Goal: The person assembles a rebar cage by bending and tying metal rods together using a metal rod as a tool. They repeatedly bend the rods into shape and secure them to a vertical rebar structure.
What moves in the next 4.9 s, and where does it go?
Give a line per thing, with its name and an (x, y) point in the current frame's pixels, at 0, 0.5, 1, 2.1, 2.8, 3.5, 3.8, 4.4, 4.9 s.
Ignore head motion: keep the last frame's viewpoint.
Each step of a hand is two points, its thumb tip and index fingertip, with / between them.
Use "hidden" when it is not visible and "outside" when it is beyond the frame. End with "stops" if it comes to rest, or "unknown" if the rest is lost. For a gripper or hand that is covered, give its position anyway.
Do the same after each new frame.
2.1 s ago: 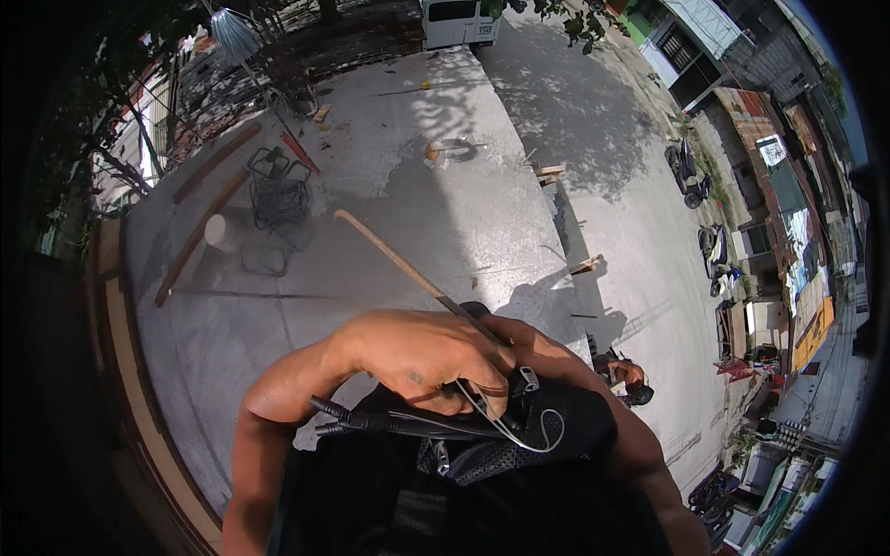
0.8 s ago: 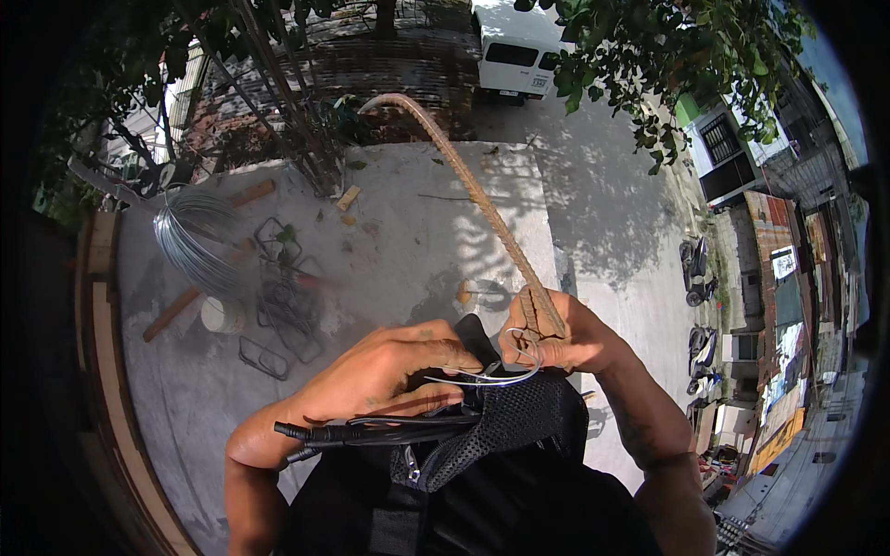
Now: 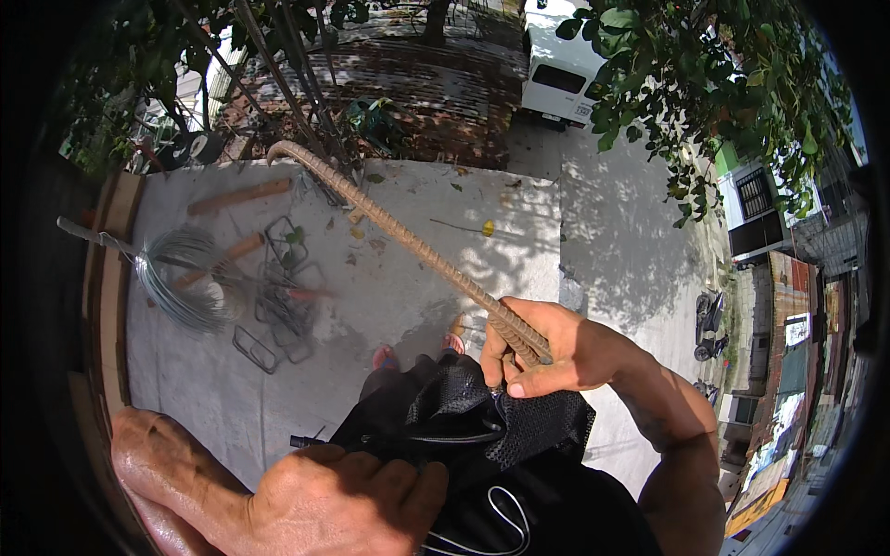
rusty hooked rebar tying tool: (421, 250) (422, 253) (470, 186) (301, 175) (381, 85) (433, 52) (427, 40) (457, 42) (444, 46)
looped silver tie wire: (501, 542) (587, 482) (614, 418) (411, 198) (503, 70) (521, 63) (511, 45) (513, 74) (519, 67)
left hand: (422, 501)/(436, 474) (512, 460)/(505, 452) (546, 410)/(545, 401) (360, 186)/(354, 174) (463, 75)/(463, 91) (514, 68)/(502, 85) (505, 54)/(500, 68) (506, 73)/(496, 78) (485, 72)/(487, 57)
right hand: (510, 394)/(499, 355) (524, 375)/(503, 341) (569, 341)/(547, 303) (383, 218)/(370, 192) (469, 101)/(449, 109) (494, 83)/(480, 85) (492, 74)/(483, 73) (505, 71)/(498, 78) (516, 70)/(504, 76)

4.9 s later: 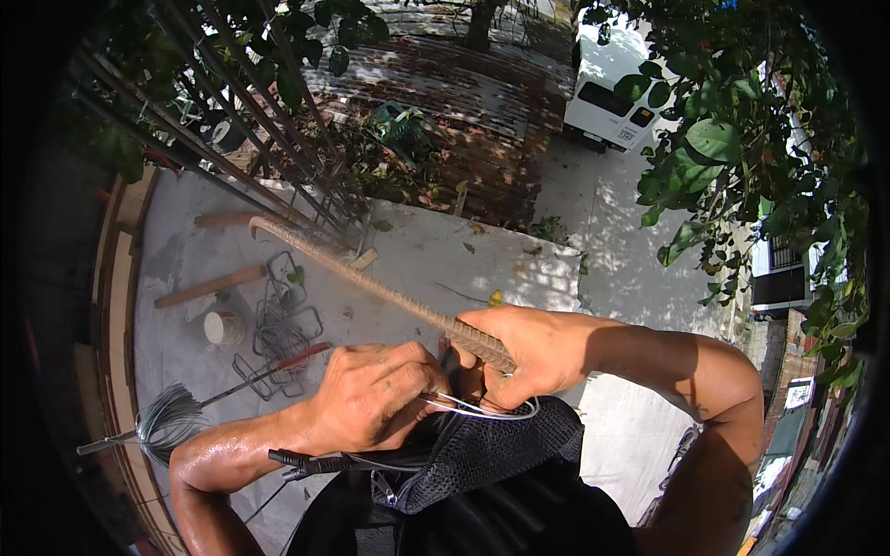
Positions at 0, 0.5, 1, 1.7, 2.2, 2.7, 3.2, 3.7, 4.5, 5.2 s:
rusty hooked rebar tying tool: (389, 296) (306, 266) (232, 246) (402, 222) (399, 256) (404, 232) (393, 234) (391, 236) (383, 242) (382, 244)
looped silver tie wire: (489, 413) (382, 375) (202, 372) (323, 303) (321, 259) (312, 261) (332, 258) (337, 249) (334, 251) (353, 257)
left hand: (434, 406)/(439, 392) (352, 367)/(342, 354) (213, 333)/(220, 323) (322, 307)/(331, 306) (328, 263)/(324, 263) (324, 267)/(323, 269) (334, 260)/(336, 263) (341, 253)/(340, 250) (342, 256)/(342, 253) (351, 257)/(356, 257)
right hand: (487, 402)/(479, 368) (406, 377)/(395, 340) (303, 302)/(303, 282) (422, 228)/(430, 225) (417, 252)/(418, 250) (426, 225)/(423, 221) (410, 238)/(414, 237) (409, 246)/(412, 245) (401, 252)/(402, 253) (397, 252)/(401, 254)

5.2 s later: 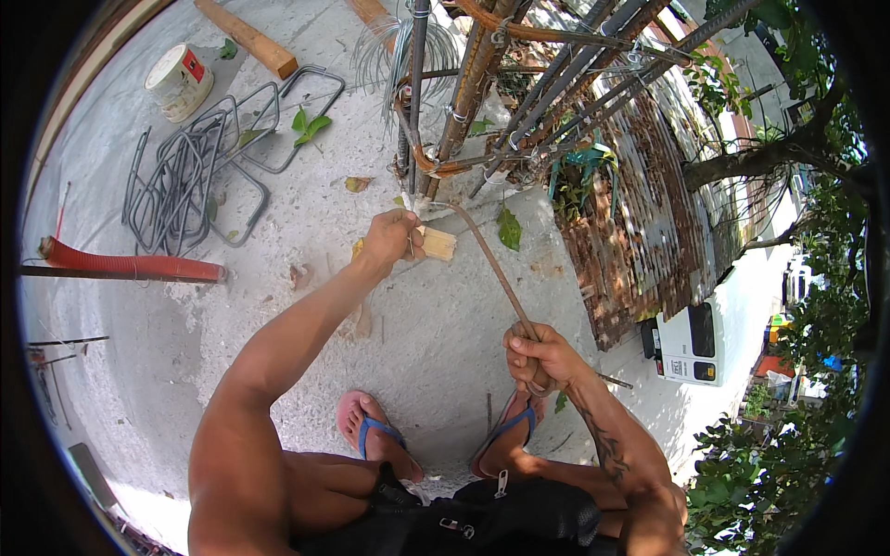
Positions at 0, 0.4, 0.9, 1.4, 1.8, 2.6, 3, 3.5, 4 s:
rusty hooked rebar tying tool: (503, 282) (515, 272) (482, 292) (424, 310) (460, 294) (518, 260) (476, 292) (400, 308) (504, 253)
looped silver tie wire: (416, 220) (446, 217) (439, 214) (423, 210) (435, 205) (445, 200) (427, 207) (416, 205) (419, 195)
left hand: (413, 215)/(420, 225) (443, 207)/(455, 208) (437, 214)/(457, 207) (434, 217)/(443, 222) (447, 215)/(452, 222) (452, 206)/(462, 201) (435, 215)/(440, 218) (413, 225)/(422, 219) (439, 203)/(412, 183)
right hand: (513, 339)/(511, 348) (524, 337)/(528, 342) (514, 350)/(524, 329) (441, 364)/(438, 373) (457, 352)/(464, 349) (544, 315)/(520, 318) (510, 347)/(509, 325) (413, 361)/(412, 367) (535, 304)/(538, 292)

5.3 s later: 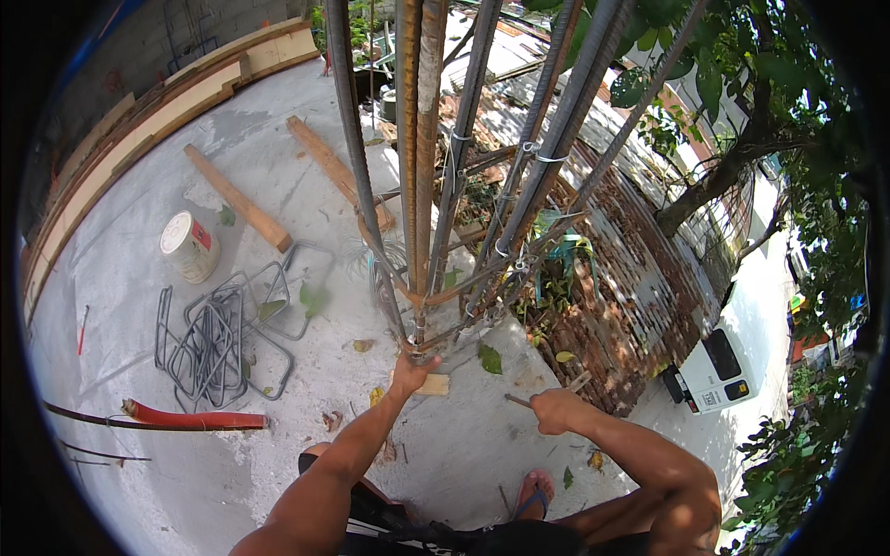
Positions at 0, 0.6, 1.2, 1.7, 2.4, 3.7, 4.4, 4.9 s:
rusty hooked rebar tying tool: (528, 403) (531, 408) (501, 426) (497, 442) (444, 432) stops
looped silver tie wire: hidden hidden hidden (361, 251) (315, 428) (228, 427) (461, 506) (463, 513)
small flat wood block: (431, 384) (431, 384) (431, 384) (431, 384) (410, 382) hidden hidden hidden
left hand: (441, 356)/(425, 341) (410, 358)/(391, 349) (367, 254)/(369, 254) (358, 249)/(357, 254) (253, 418)/(255, 428) (251, 433)/(260, 438) (466, 518)/(443, 496) (466, 512)/(448, 497)
right hand: (550, 421)/(541, 409) (545, 419)/(544, 410) (516, 435)/(513, 427) (512, 463)/(513, 456) (442, 395)/(438, 373) (162, 384)/(155, 359) (482, 504)/(483, 515) (475, 507)/(462, 519)

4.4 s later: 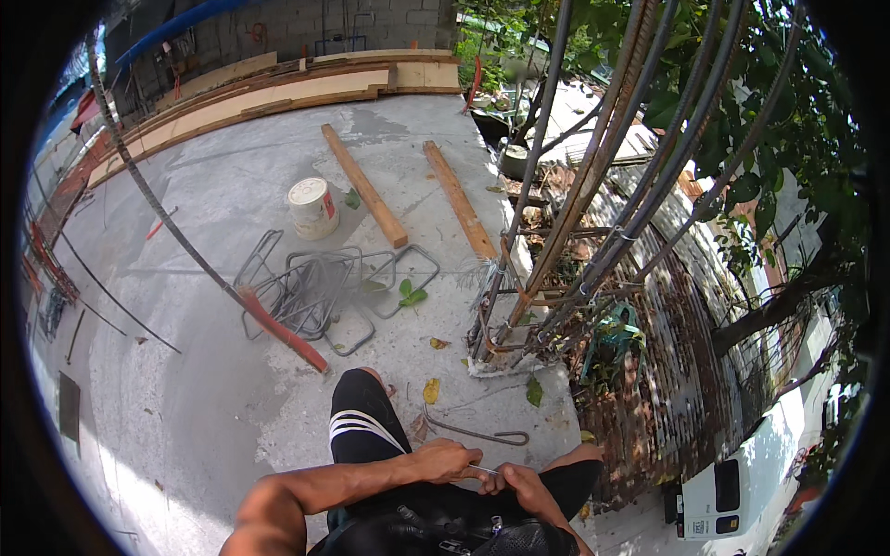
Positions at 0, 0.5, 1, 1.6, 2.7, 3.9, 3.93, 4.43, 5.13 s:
rusty hooked rebar tying tool: (476, 434) (476, 434) (476, 434) (467, 434) (503, 443) (526, 417) (524, 418) (491, 420) (513, 417)
looped silver tie wire: (484, 470) (482, 477) (494, 436) (431, 362) (457, 328) (476, 336) (478, 337) (486, 343) (488, 343)
left hand: (484, 479)/(470, 462) (485, 476)/(475, 463) (466, 437)/(460, 450) (421, 381)/(426, 389) (448, 341)/(449, 349) (472, 332)/(460, 331) (473, 332)/(460, 330) (470, 330)/(467, 332) (483, 331)/(473, 328)
right hand: (503, 470)/(496, 484) (496, 472)/(478, 484) (521, 437)/(503, 439) (498, 445)/(497, 437) (496, 474)/(511, 463) (528, 455)/(531, 453) (523, 457)/(526, 455) (498, 455)/(503, 456) (501, 449)/(501, 453)

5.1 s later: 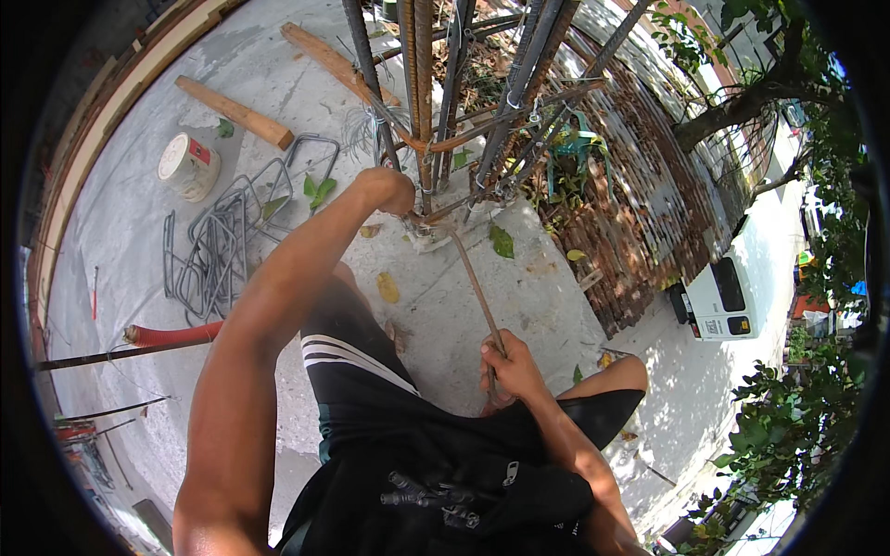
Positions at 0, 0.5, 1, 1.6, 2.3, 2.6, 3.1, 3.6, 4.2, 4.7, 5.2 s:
rusty hooked rebar tying tool: (483, 302) (503, 293) (474, 311) (496, 306) (486, 309) (507, 296) (496, 301) (480, 311) (464, 321) (416, 324) (392, 316)
looped silver tie wire: (416, 215) (411, 201) (417, 227) (426, 228) (426, 227) (429, 233) (434, 232) (434, 236) (431, 237) (424, 232) (423, 233)
left hand: (402, 204)/(389, 204) (398, 193)/(387, 194) (403, 231)/(401, 242) (413, 231)/(419, 248) (436, 238)/(445, 253) (432, 237)/(448, 243) (437, 234)/(451, 235) (442, 239)/(458, 240) (456, 250)/(445, 247) (413, 248)/(450, 238) (403, 243)/(450, 240)
right hand: (483, 349)/(486, 352) (511, 342)/(516, 334) (473, 370)/(473, 363) (499, 364)/(500, 351) (473, 352)/(473, 357) (522, 349)/(521, 343) (510, 364)/(517, 351) (484, 374)/(494, 358) (458, 379)/(464, 371) (420, 381)/(428, 375) (376, 374)/(379, 393)

